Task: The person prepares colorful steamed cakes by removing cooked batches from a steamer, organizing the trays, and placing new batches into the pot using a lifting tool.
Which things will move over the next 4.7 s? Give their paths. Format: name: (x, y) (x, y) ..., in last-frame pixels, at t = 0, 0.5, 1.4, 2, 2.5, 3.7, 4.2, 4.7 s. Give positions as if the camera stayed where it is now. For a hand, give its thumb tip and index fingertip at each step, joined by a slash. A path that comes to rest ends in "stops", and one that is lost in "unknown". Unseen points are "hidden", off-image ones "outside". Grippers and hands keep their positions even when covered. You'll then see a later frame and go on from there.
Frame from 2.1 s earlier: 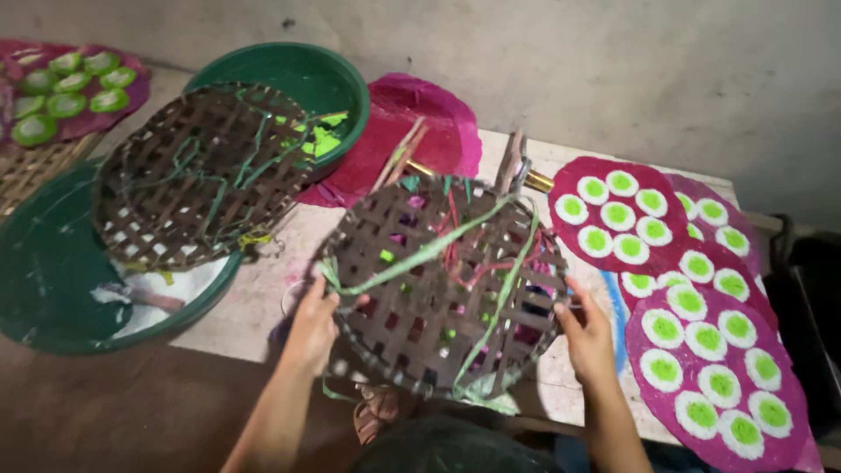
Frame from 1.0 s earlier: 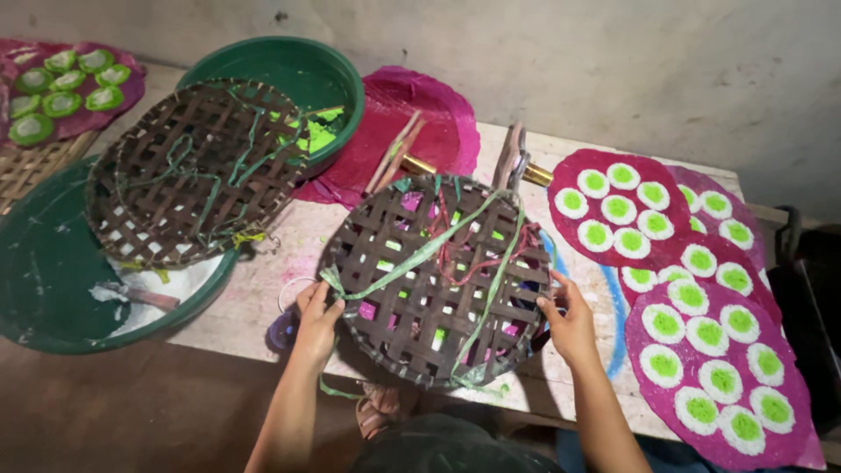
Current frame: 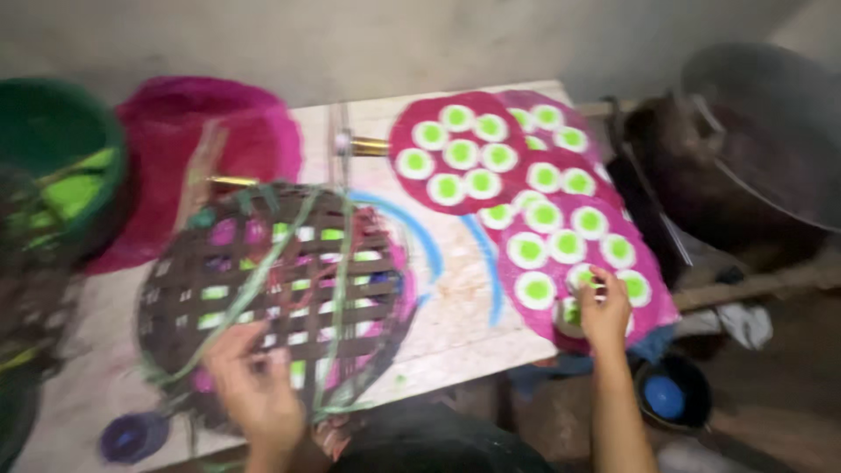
woven bamboo tray with dark green string: (20, 269) (20, 269) (20, 269) (20, 269) (20, 269) (20, 269) (20, 269) outside
pink mesh sheet with ten cakes: (578, 269) (573, 275) (459, 252) (266, 296) stops
small dark purple plastic cup: hidden hidden hidden hidden hidden (257, 364) (354, 210) (363, 227)
left hand: (286, 352)/(267, 330) (510, 278)/(496, 262) (333, 259)/(339, 238) (132, 390)/(106, 361) (160, 421)/(124, 410) (123, 438)/(71, 431) outside outside
right hand: (578, 284)/(589, 269) (649, 266)/(653, 267) (553, 177)/(554, 176) (357, 212)/(362, 202) (139, 425)/(115, 416) (248, 404)/(211, 354) (331, 240)/(348, 197) (340, 230)/(354, 194)

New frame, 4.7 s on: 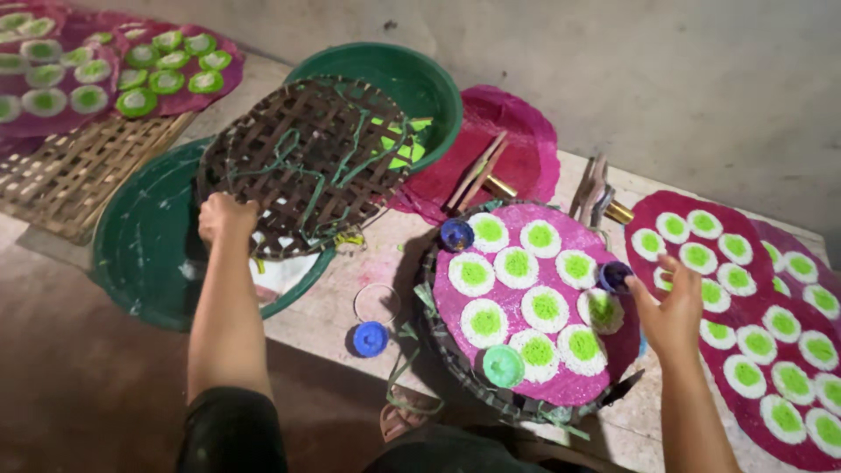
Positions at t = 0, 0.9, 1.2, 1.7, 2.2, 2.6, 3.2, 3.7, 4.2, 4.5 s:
woven bamboo tray with dark green string: (309, 163) (540, 309) (532, 312) (565, 316) (565, 316) (565, 316) (565, 316) (565, 316) (565, 316) hidden
red mesh sheet with eight cakes: (698, 258) (698, 258) (698, 258) (698, 258) (708, 263) (721, 259) (802, 254) (576, 296) (550, 297) (550, 297)
small bright blue plastic cup: (369, 339) (369, 339) (369, 339) (369, 339) (369, 339) (369, 339) (369, 339) (369, 339) (391, 335) (458, 328)
left hand: (253, 200)/(232, 202) (435, 309)/(425, 275) (421, 320)/(405, 291) (618, 293)/(612, 267) (652, 262)/(641, 261) (649, 271)/(648, 261) (668, 257)/(680, 243) (477, 313)/(481, 291) (403, 347)/(383, 314) (458, 363)/(444, 300)
right hand: (629, 280)/(661, 257) (642, 349)/(656, 320) (639, 361)/(654, 327) (786, 297)/(785, 288) (779, 230)/(787, 230) (787, 220)/(789, 219) outside (645, 221)/(651, 218) (616, 273)/(615, 258) (500, 372)/(497, 305)

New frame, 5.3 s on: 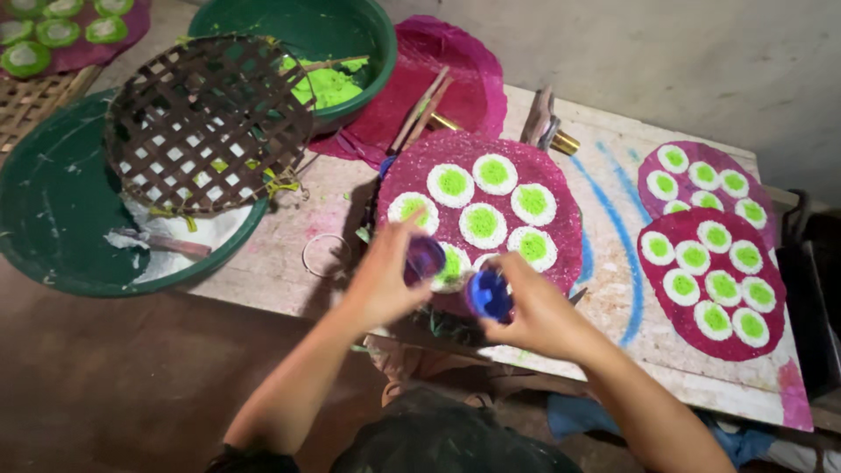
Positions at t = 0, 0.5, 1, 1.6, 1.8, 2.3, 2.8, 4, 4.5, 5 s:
woven bamboo tray with yellow string: (208, 125) (208, 125) (208, 125) (219, 126) (208, 126) (419, 144) (477, 229) (490, 247) stops
red mesh sheet with nine cakes: (716, 285) (716, 285) (716, 285) (716, 285) (716, 285) (716, 285) (716, 285) (708, 295) (761, 295) (688, 207)
small bright blue plastic cup: (490, 293) (555, 245) (544, 165) (532, 173) (532, 173) (532, 173) (532, 173) (532, 173) (532, 173) hidden
small purple plastic cup: (423, 258) (409, 167) (405, 172) (405, 172) (405, 172) hidden hidden hidden hidden hidden
left hand: (427, 282)/(419, 204) (422, 188)/(393, 121) (347, 165)/(332, 137) (171, 173)/(151, 170) (154, 161)/(143, 148) (294, 177)/(286, 151) (392, 249)/(377, 224) (650, 242)/(635, 238) (705, 240)/(697, 240) (588, 177)/(580, 171)
right hand: (483, 323)/(487, 267) (537, 268)/(560, 223) (529, 179)/(557, 150) (545, 176)/(567, 147) (551, 190)/(571, 164) (563, 229)/(562, 191) (563, 281)/(578, 257) (789, 305)/(793, 301) outside outside

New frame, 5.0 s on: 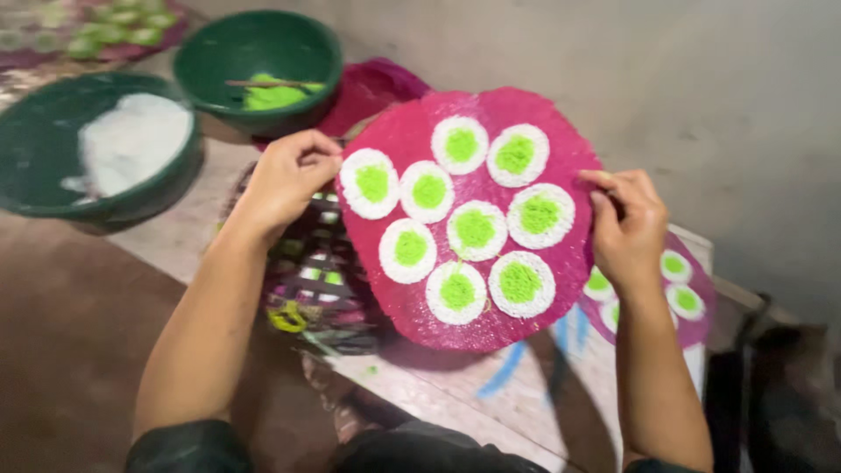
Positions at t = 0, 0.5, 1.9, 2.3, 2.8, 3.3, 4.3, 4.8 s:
red mesh sheet with nine cakes: (470, 223) (338, 221) (298, 236) (298, 236) (298, 236) hidden hidden hidden
pink mesh sheet with nine cakes: (664, 289) (664, 289) (637, 284) (603, 225) (359, 200) (369, 232) (345, 234) (407, 232)
left hand: (341, 168)/(343, 164) (212, 200)/(216, 198) (579, 248)/(567, 247) (520, 164)/(514, 165) (229, 171)/(227, 172) (188, 265)/(178, 253) (149, 130)/(178, 122) (180, 101)/(199, 112)
right hand: (597, 199)/(586, 181) (403, 161)/(394, 148) (729, 284)/(727, 282) (705, 196)/(704, 197) (456, 151)/(454, 152) (467, 231)/(479, 225) (471, 242)/(467, 240) (586, 267)/(577, 263)

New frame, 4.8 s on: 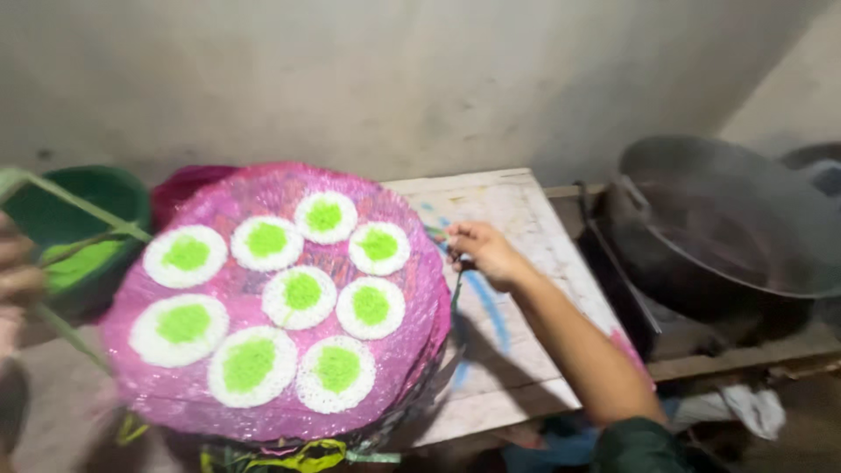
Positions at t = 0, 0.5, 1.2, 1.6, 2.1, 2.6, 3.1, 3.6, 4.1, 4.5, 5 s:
pink mesh sheet with nine cakes: (292, 300) (657, 175) (694, 198) (683, 206) (708, 198) (708, 198) hidden hidden hidden hidden hidden
large metal pot lid: (815, 164) (815, 164) (815, 164) (815, 164) outside outside outside (760, 203) (770, 200) (774, 202) hidden
right hand: (451, 243)/(444, 243) outside (789, 196)/(776, 192) (770, 218)/(769, 206) outside outside (785, 147)/(770, 128) (719, 163)/(708, 150) (748, 156)/(744, 124) (696, 304)/(689, 295) (475, 336)/(465, 322)

